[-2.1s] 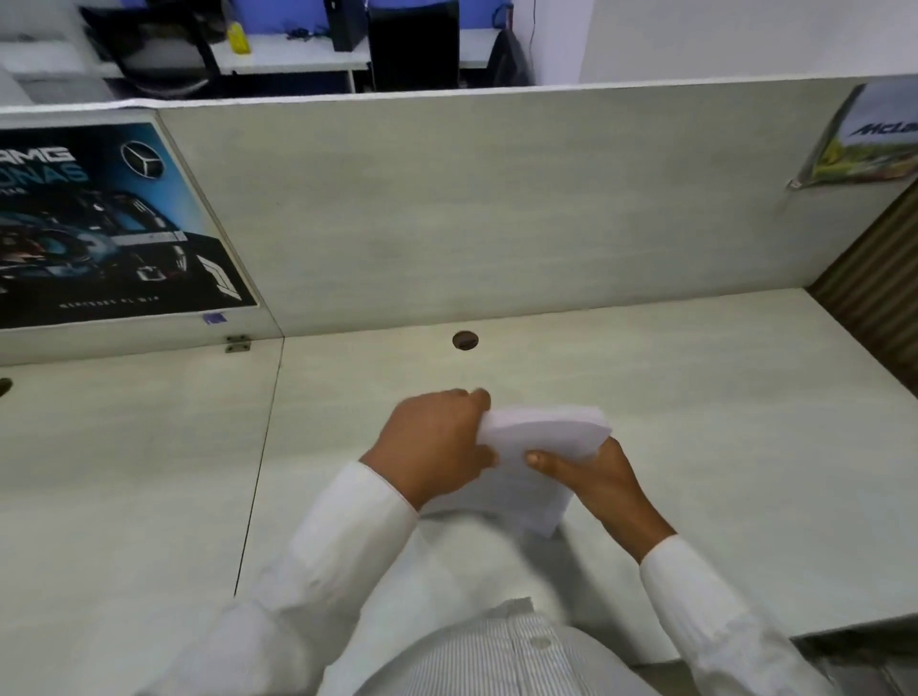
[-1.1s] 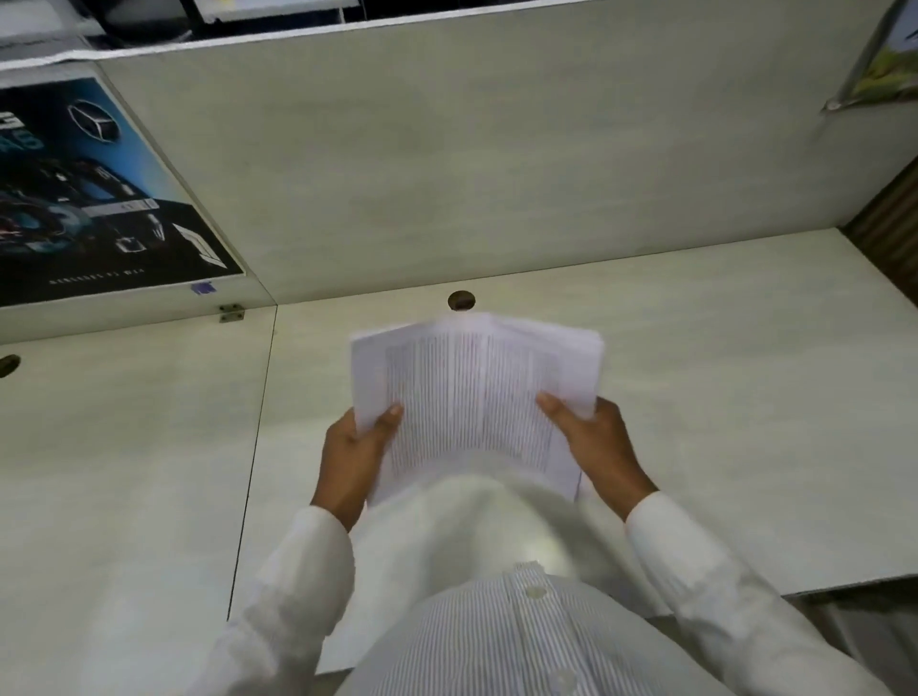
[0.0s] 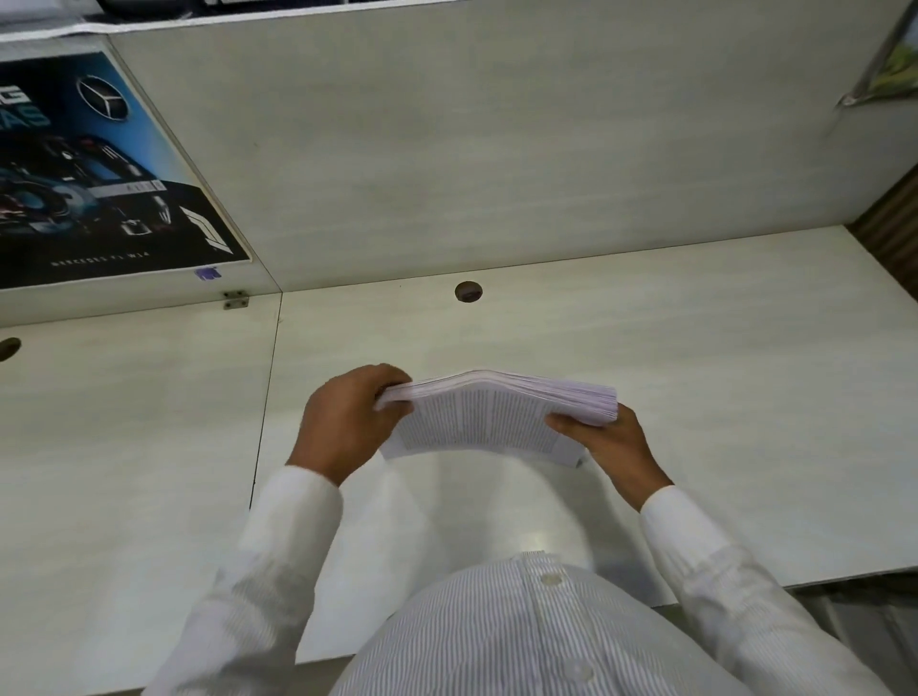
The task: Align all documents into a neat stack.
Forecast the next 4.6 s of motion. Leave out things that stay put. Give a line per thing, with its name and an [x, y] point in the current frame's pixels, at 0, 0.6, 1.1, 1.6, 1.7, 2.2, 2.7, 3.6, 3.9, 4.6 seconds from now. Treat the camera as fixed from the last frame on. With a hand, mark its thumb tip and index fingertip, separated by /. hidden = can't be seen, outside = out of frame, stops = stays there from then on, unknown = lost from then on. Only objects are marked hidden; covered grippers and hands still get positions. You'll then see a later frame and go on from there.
stack of printed white papers: [488, 415] [498, 402] [493, 390] [510, 392] [513, 398] [502, 374] [509, 372] [516, 404] [515, 398] [490, 415]
left hand: [406, 401]/[411, 385] [494, 369]/[477, 368] [457, 373]/[452, 369] [456, 378]/[433, 349] [469, 381]/[442, 351] [445, 337]/[446, 336] [477, 371]/[445, 344] [486, 363]/[482, 354] [515, 364]/[495, 353] [434, 393]/[429, 396]
right hand: [549, 419]/[560, 396] [571, 405]/[597, 401] [527, 377]/[535, 363] [561, 381]/[581, 359] [549, 389]/[572, 362] [528, 371]/[551, 362] [532, 375]/[562, 341] [539, 382]/[557, 360] [554, 385]/[566, 381] [553, 398]/[556, 397]

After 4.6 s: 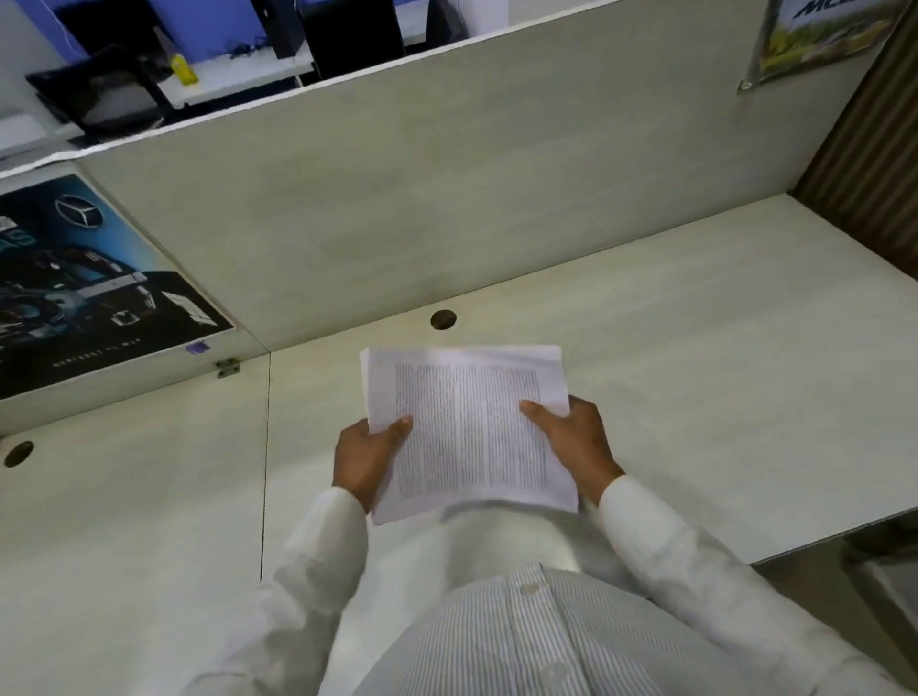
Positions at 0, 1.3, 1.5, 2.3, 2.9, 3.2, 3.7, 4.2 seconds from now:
stack of printed white papers: [468, 429] [497, 428] [503, 414] [519, 381] [499, 414] [381, 530] [180, 545] [171, 547]
left hand: [410, 418]/[408, 421] [472, 415]/[460, 409] [482, 395]/[462, 396] [482, 395]/[466, 382] [468, 405]/[458, 399] [351, 504]/[348, 508] [145, 532]/[147, 539] [102, 607]/[104, 622]
right hand: [523, 401]/[527, 400] [532, 429]/[541, 412] [552, 404]/[586, 391] [552, 384]/[560, 372] [531, 391]/[538, 395] [409, 480]/[425, 495] [249, 517]/[246, 524] [225, 581]/[237, 586]

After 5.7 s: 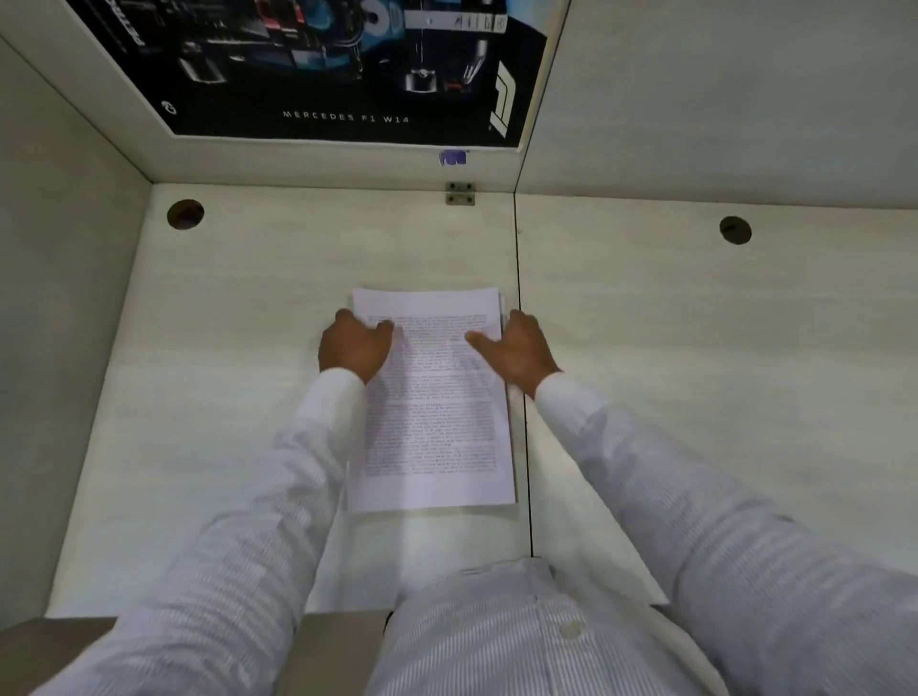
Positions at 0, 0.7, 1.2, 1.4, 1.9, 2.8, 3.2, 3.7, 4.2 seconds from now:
left hand: [389, 318]/[361, 325] [382, 296]/[344, 266] [410, 324]/[395, 293] [410, 324]/[393, 292] [397, 424]/[379, 384] [397, 448]/[379, 408] [395, 449]/[377, 407] [388, 312]/[365, 281] [387, 311]/[361, 274]
right hand: [464, 335]/[495, 331] [460, 305]/[484, 268] [448, 296]/[467, 262] [454, 328]/[478, 290] [464, 399]/[485, 355] [455, 282]/[483, 243] [426, 395]/[446, 351] [433, 399]/[452, 356] [487, 320]/[516, 281]

